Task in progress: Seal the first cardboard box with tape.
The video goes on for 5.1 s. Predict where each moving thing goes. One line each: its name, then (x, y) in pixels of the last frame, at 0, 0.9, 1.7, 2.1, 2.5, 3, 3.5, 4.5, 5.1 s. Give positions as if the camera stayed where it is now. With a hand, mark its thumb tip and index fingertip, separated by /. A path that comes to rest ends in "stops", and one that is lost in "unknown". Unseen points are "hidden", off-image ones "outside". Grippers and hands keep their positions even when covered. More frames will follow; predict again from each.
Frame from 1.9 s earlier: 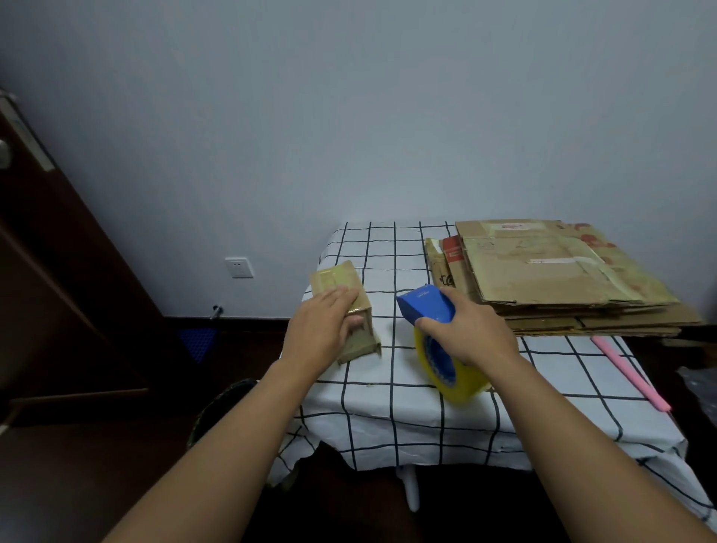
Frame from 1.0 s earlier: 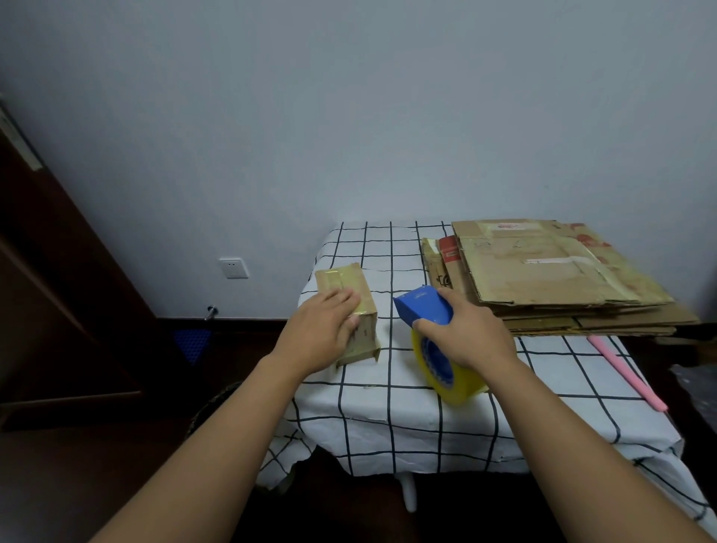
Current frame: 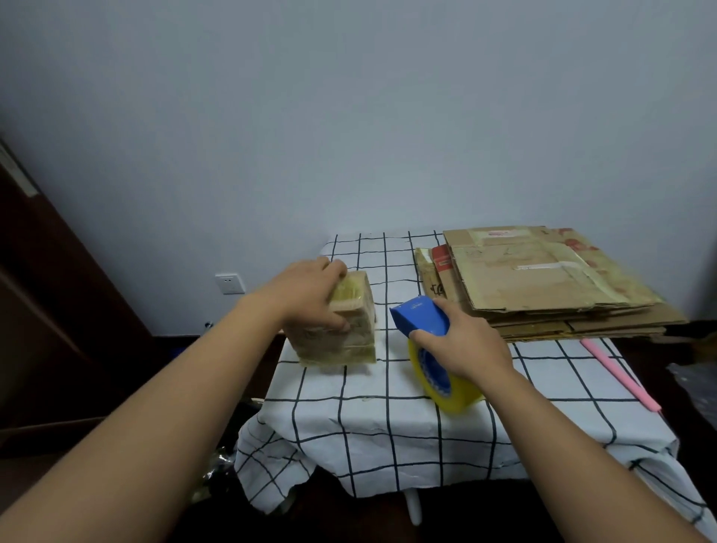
small cardboard box: (333, 319) (345, 351) stops
blue tape dispenser with yellowish tape roll: (435, 350) (445, 344) (416, 343) (413, 351) (418, 357) (430, 370) (453, 379) (431, 372) (432, 380)
left hand: (347, 326)/(344, 273) (368, 338)/(347, 290) (364, 300)/(377, 311) (355, 319)/(363, 325) (351, 304)/(357, 312) (352, 296)/(352, 305) (355, 275)/(351, 283) (357, 281)/(352, 284) (363, 286)/(361, 288)
right hand: (415, 329)/(434, 297) (424, 325)/(444, 287) (408, 355)/(416, 284) (404, 365)/(406, 295) (402, 359)/(405, 293) (405, 363)/(413, 303) (415, 360)/(430, 311) (394, 346)/(417, 322) (394, 350)/(421, 329)

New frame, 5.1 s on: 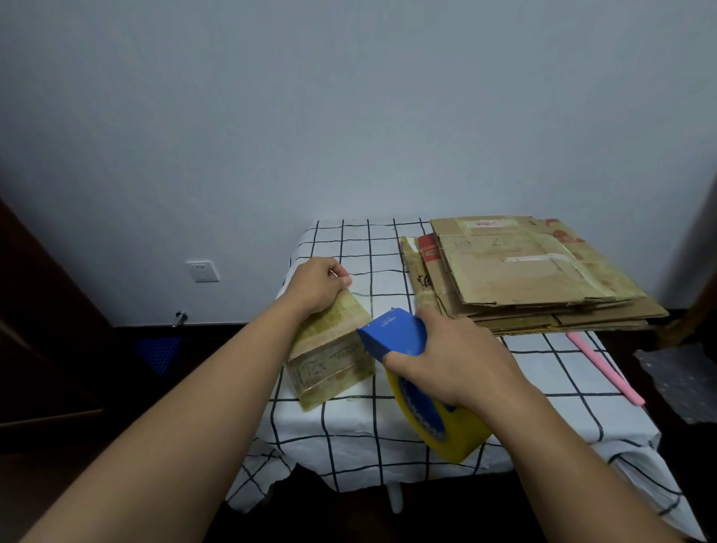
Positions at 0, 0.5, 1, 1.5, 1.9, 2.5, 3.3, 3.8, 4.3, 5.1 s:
small cardboard box: (329, 348) (332, 348) (325, 350) (326, 350) (326, 349) (328, 352) (313, 335) (310, 335) (319, 346) (308, 332)
blue tape dispenser with yellowish tape roll: (426, 383) (424, 387) (421, 384) (427, 391) (440, 405) (424, 400) (413, 379) (417, 362) (424, 352) (423, 341)
left hand: (349, 277)/(347, 280) (330, 267)/(335, 267) (353, 320)/(357, 290) (354, 321)/(360, 293) (353, 318)/(359, 292) (370, 329)/(356, 287) (357, 310)/(335, 274) (353, 305)/(329, 273) (359, 309)/(334, 284) (339, 302)/(315, 264)
right hand: (385, 350)/(414, 326) (384, 358)/(412, 333) (386, 357)/(408, 309) (390, 360)/(404, 310) (397, 368)/(409, 319) (374, 362)/(398, 342) (354, 340)/(391, 333) (362, 341)/(387, 326) (374, 342)/(393, 323) (391, 307)/(409, 279)

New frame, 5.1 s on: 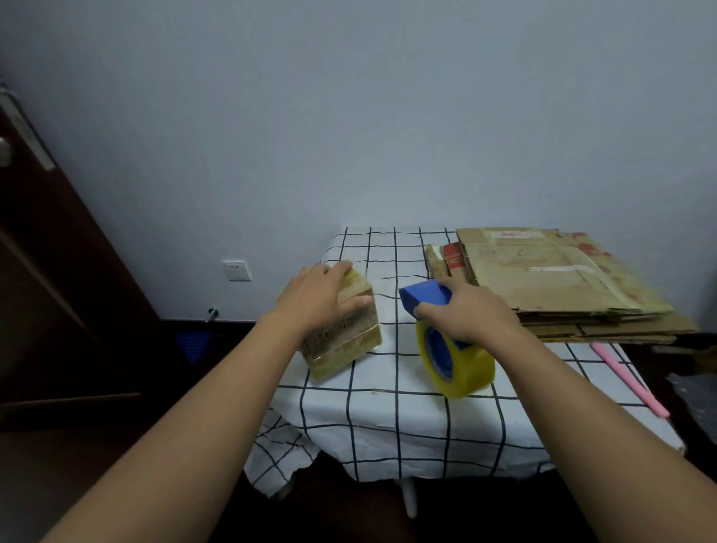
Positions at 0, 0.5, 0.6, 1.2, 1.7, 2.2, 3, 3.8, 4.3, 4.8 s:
small cardboard box: (339, 325) (340, 330) (340, 330) (349, 311) (360, 303) (355, 303) (359, 303) stops
blue tape dispenser with yellowish tape roll: (447, 339) (442, 338) (442, 340) (440, 337) (442, 338) (437, 339) (437, 338) (438, 338) (436, 338) (402, 259)
left hand: (369, 298)/(348, 264) (372, 331)/(368, 284) (372, 331)/(366, 285) (342, 322)/(371, 283) (354, 314)/(363, 293) (390, 307)/(355, 297) (374, 301)/(358, 296) (335, 306)/(352, 304) (332, 305)/(345, 295) (340, 305)/(343, 294)
right hand: (418, 305)/(435, 281) (421, 308)/(444, 279) (422, 311)/(444, 283) (423, 308)/(445, 281) (424, 307)/(447, 280) (417, 309)/(439, 283) (418, 310)/(441, 282) (417, 310)/(440, 283) (415, 309)/(440, 281) (401, 232)/(430, 203)

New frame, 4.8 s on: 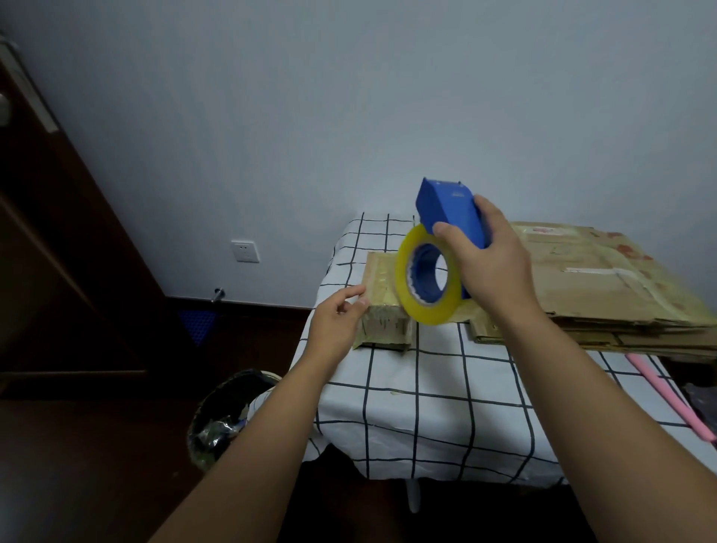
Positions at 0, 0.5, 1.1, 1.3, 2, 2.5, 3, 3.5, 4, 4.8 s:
small cardboard box: (385, 300) (389, 301) (381, 297) (381, 296) (385, 297) (363, 309) (363, 309) (377, 333) (368, 336) (364, 339)
blue tape dispenser with yellowish tape roll: (439, 252) (433, 255) (471, 286) (463, 314) (461, 325) (460, 325) (459, 326) (461, 326) (461, 327) (461, 343)
left hand: (362, 297)/(366, 285) (364, 308)/(371, 287) (362, 306)/(362, 291) (371, 310)/(363, 296) (393, 305)/(406, 284) (376, 321)/(386, 306) (391, 315)/(373, 297) (358, 338)/(376, 309) (358, 333)/(387, 321) (417, 287)/(423, 309)
right hand: (442, 222)/(473, 191) (433, 221)/(455, 189) (459, 260)/(488, 228) (447, 289)/(475, 255) (447, 301)/(476, 269) (446, 301)/(475, 269) (446, 302)/(474, 270) (448, 302)/(476, 270) (447, 303)/(475, 270) (445, 357)/(455, 317)

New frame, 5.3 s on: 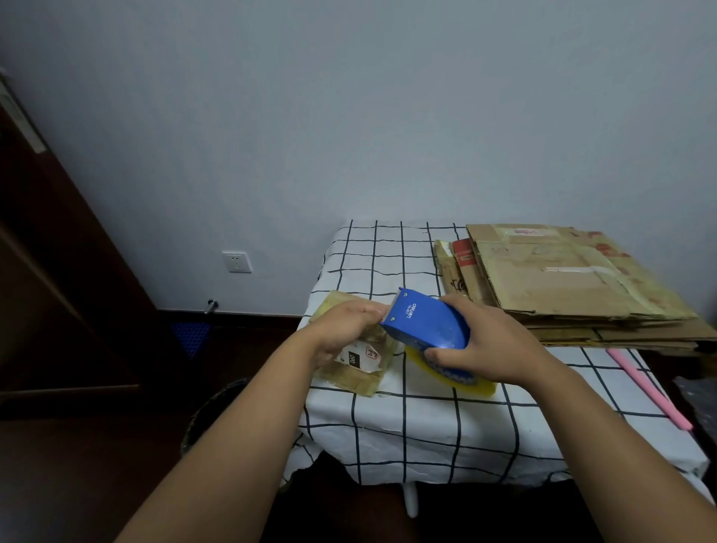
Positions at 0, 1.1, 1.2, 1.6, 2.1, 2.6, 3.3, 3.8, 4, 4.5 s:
blue tape dispenser with yellowish tape roll: (437, 339) (446, 341) (444, 342) (434, 343) (435, 349) (443, 351) (478, 365) (486, 376) (474, 380) (467, 376)
left hand: (381, 309)/(401, 315) (394, 294)/(403, 316) (386, 294)/(403, 321) (383, 310)/(393, 321) (377, 312)/(388, 317) (379, 328)/(381, 329) (386, 319)/(385, 323) (374, 311)/(384, 312) (380, 300)/(383, 306) (374, 297)/(376, 305)
right hand: (426, 354)/(430, 307) (457, 311)/(442, 304) (453, 312)/(437, 302) (439, 317)/(428, 299) (428, 341)/(423, 283) (440, 361)/(421, 303) (456, 364)/(441, 305) (461, 365)/(448, 307) (447, 364)/(442, 310) (440, 358)/(436, 307)

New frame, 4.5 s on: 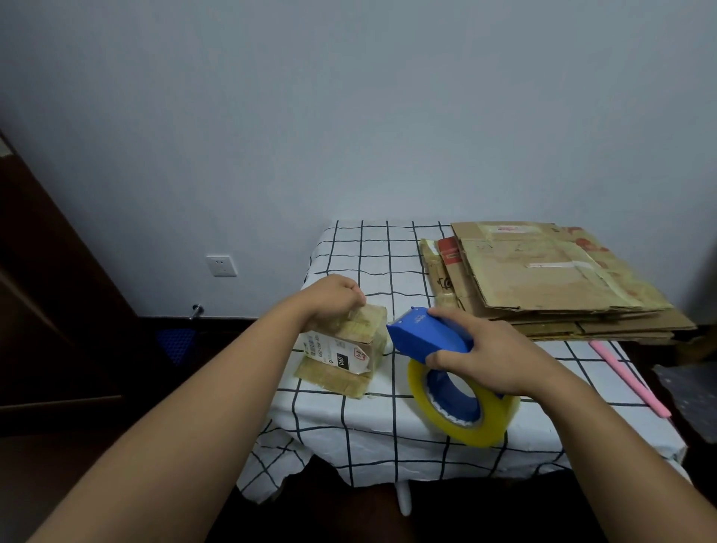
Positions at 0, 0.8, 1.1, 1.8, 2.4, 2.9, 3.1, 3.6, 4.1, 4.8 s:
small cardboard box: (342, 348) (342, 348) (342, 348) (342, 348) (342, 348) (342, 348) (342, 348) (342, 348) (366, 332) (370, 330)
blue tape dispenser with yellowish tape roll: (455, 375) (453, 377) (438, 394) (417, 359) (427, 343) (460, 336) (456, 323) (455, 327) (449, 341) (451, 341)
left hand: (360, 299)/(363, 307) (359, 301)/(359, 288) (342, 312)/(338, 289) (305, 322)/(305, 296) (315, 305)/(319, 287) (318, 321)/(328, 328) (319, 329)/(326, 329) (328, 333)/(331, 338) (331, 339)/(335, 346) (363, 357)/(377, 322)
right hand: (428, 358)/(422, 307) (432, 364)/(426, 303) (416, 376)/(424, 345) (403, 334)/(381, 319) (417, 337)/(404, 296) (441, 340)/(414, 295) (435, 329)/(403, 291) (435, 334)/(401, 299) (433, 348)/(399, 313) (435, 344)/(405, 308)

